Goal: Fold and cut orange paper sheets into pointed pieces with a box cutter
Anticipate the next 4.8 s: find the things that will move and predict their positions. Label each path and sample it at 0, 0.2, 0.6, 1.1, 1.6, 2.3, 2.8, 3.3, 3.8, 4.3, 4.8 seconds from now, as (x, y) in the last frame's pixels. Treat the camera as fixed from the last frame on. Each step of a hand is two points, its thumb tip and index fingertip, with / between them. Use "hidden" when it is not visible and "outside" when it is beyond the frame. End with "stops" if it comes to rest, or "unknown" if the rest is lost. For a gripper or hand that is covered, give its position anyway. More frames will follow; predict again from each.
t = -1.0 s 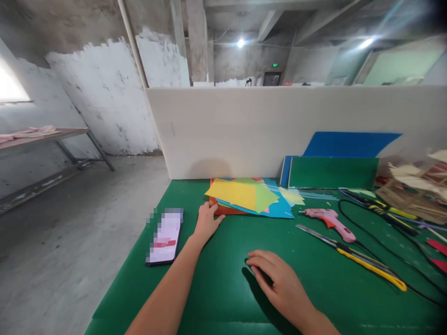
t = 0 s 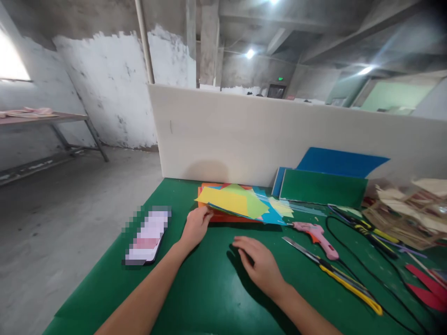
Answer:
large orange paper sheets: (225, 218) (220, 220) (225, 238) (224, 248) (225, 244) (230, 237) (228, 258) (229, 330) stops
orange paper sheet: hidden hidden hidden hidden hidden (251, 216) (251, 216) (251, 216) (251, 216) (235, 216) (234, 218)
stack of multicolored paper sheets: (237, 203) (236, 206) (232, 210) (231, 213) (233, 209) (237, 200) (238, 197) (240, 197) (238, 200) (240, 198) (241, 196)
left hand: (209, 215)/(211, 219) (208, 221)/(209, 226) (211, 241)/(213, 247) (217, 242)/(222, 244) (216, 227)/(225, 231) (212, 207)/(222, 206) (213, 203)/(222, 201) (211, 203)/(223, 201) (211, 208)/(224, 207) (213, 203)/(226, 201) (219, 203)/(227, 200)
right hand: (242, 254)/(232, 249) (246, 234)/(237, 225) (243, 237)/(232, 230) (244, 241)/(233, 237) (244, 243)/(232, 236) (243, 246)/(230, 237) (240, 275)/(228, 268) (232, 292)/(226, 273) (229, 240)/(224, 223) (243, 221)/(236, 219) (244, 216)/(241, 217)

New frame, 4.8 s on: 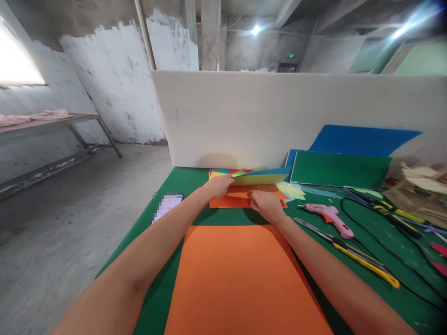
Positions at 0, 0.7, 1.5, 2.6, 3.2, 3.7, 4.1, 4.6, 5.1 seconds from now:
large orange paper sheets: (241, 281) (241, 281) (241, 281) (241, 281) (241, 281) (250, 297) (253, 299) (250, 267) (257, 250)
orange paper sheet: (243, 197) (247, 199) (258, 197) (251, 277) (252, 289) (255, 294) (258, 295) (259, 251) (260, 241)
stack of multicolored paper sheets: (249, 177) (252, 175) (247, 179) (251, 188) stops
left hand: (228, 186)/(235, 183) (237, 184)/(236, 180) (227, 204)/(237, 186) (226, 281)/(234, 233) (225, 278)/(228, 229) (230, 254)/(228, 245) (230, 253)/(230, 233) (223, 225)/(214, 231) (230, 230)/(216, 211)
right hand: (253, 197)/(250, 198) (252, 205)/(245, 201) (252, 211)/(249, 213) (271, 302)/(255, 285) (273, 249)/(269, 229) (278, 243)/(277, 244) (279, 242)/(277, 245) (301, 217)/(305, 206) (284, 231)/(284, 233)

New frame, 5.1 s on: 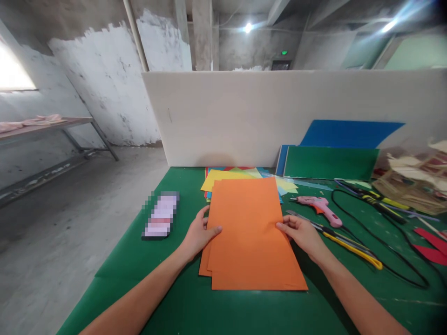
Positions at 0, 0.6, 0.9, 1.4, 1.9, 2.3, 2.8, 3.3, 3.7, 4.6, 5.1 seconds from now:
large orange paper sheets: (246, 240) (250, 244) (254, 254) (252, 270) (253, 274) (268, 314) stops
orange paper sheet: (250, 233) (252, 239) (253, 245) (254, 261) (270, 256) (260, 248) (242, 257) (244, 227) (247, 240) (255, 240) (253, 252)
left hand: (223, 225)/(211, 208) (219, 224)/(214, 214) (220, 237)/(210, 219) (220, 236)/(212, 222) (213, 251)/(210, 241) (223, 216)/(208, 200) (216, 224)/(215, 209) (208, 214)/(216, 220) (219, 224)/(218, 217) (241, 247)/(238, 237) (238, 227)/(236, 226)
right hand: (275, 224)/(276, 226) (276, 224)/(274, 224) (276, 228)/(278, 220) (278, 235)/(279, 227) (287, 226)/(285, 221) (285, 220)/(280, 223) (276, 248)/(264, 241) (277, 228)/(275, 236) (279, 228)/(285, 234) (272, 239)/(265, 216) (268, 243)/(262, 221)

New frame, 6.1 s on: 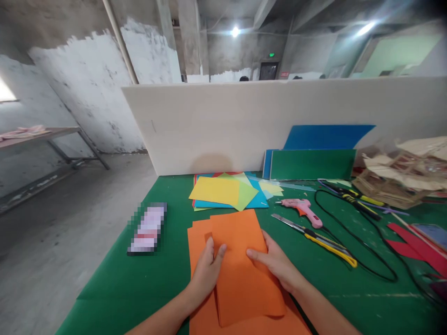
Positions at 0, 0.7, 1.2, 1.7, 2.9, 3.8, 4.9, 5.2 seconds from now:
orange paper sheet: (244, 265) (244, 269) (245, 272) (246, 270) (237, 277) stops
left hand: (227, 243)/(226, 238) (228, 245)/(226, 241) (226, 249)/(227, 249) (224, 248)/(214, 229) (216, 262)/(215, 261) (216, 262)/(214, 267) (214, 270)/(216, 270) (212, 272)/(215, 271)
right hand: (249, 249)/(249, 230) (252, 251)/(252, 231) (250, 256)/(255, 232) (250, 255)/(259, 227) (240, 298)/(227, 275) (239, 287)/(227, 273) (241, 287)/(228, 277) (241, 287)/(229, 277)

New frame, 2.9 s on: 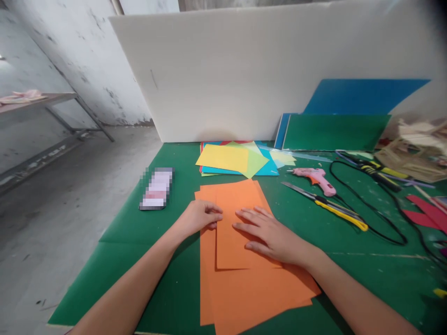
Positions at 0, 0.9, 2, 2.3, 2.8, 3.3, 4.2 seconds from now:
left hand: (223, 216)/(222, 216) (222, 216)/(221, 221) (221, 223)/(222, 223) (219, 224)/(221, 224) (220, 225)/(222, 228) (220, 225)/(222, 228) (214, 230)/(215, 236)
right hand: (246, 245)/(234, 227) (246, 237)/(233, 226) (248, 237)/(235, 229) (247, 236)/(235, 229) (261, 204)/(251, 199) (263, 217)/(257, 205) (265, 247)/(253, 206)

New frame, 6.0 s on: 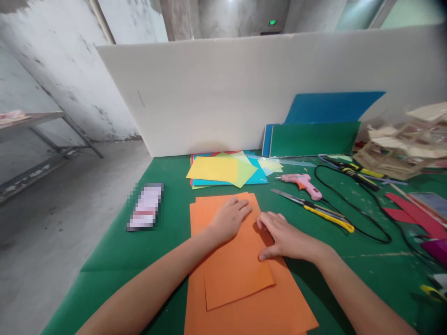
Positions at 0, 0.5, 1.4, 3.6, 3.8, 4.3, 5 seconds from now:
orange paper sheet: (234, 253) (233, 252) (233, 255) (230, 241) (230, 238) (232, 237) hidden
clear plastic ruler: (296, 163) (296, 163) (296, 163) (288, 161) (284, 161) stops
left hand: (243, 216)/(251, 209) (249, 217)/(252, 212) (254, 245)/(257, 224) (251, 283)/(246, 234) stops
right hand: (261, 258)/(263, 233) (265, 275)/(263, 242) (271, 291)/(261, 247) (299, 158)/(299, 155) (297, 162)/(298, 159) unknown

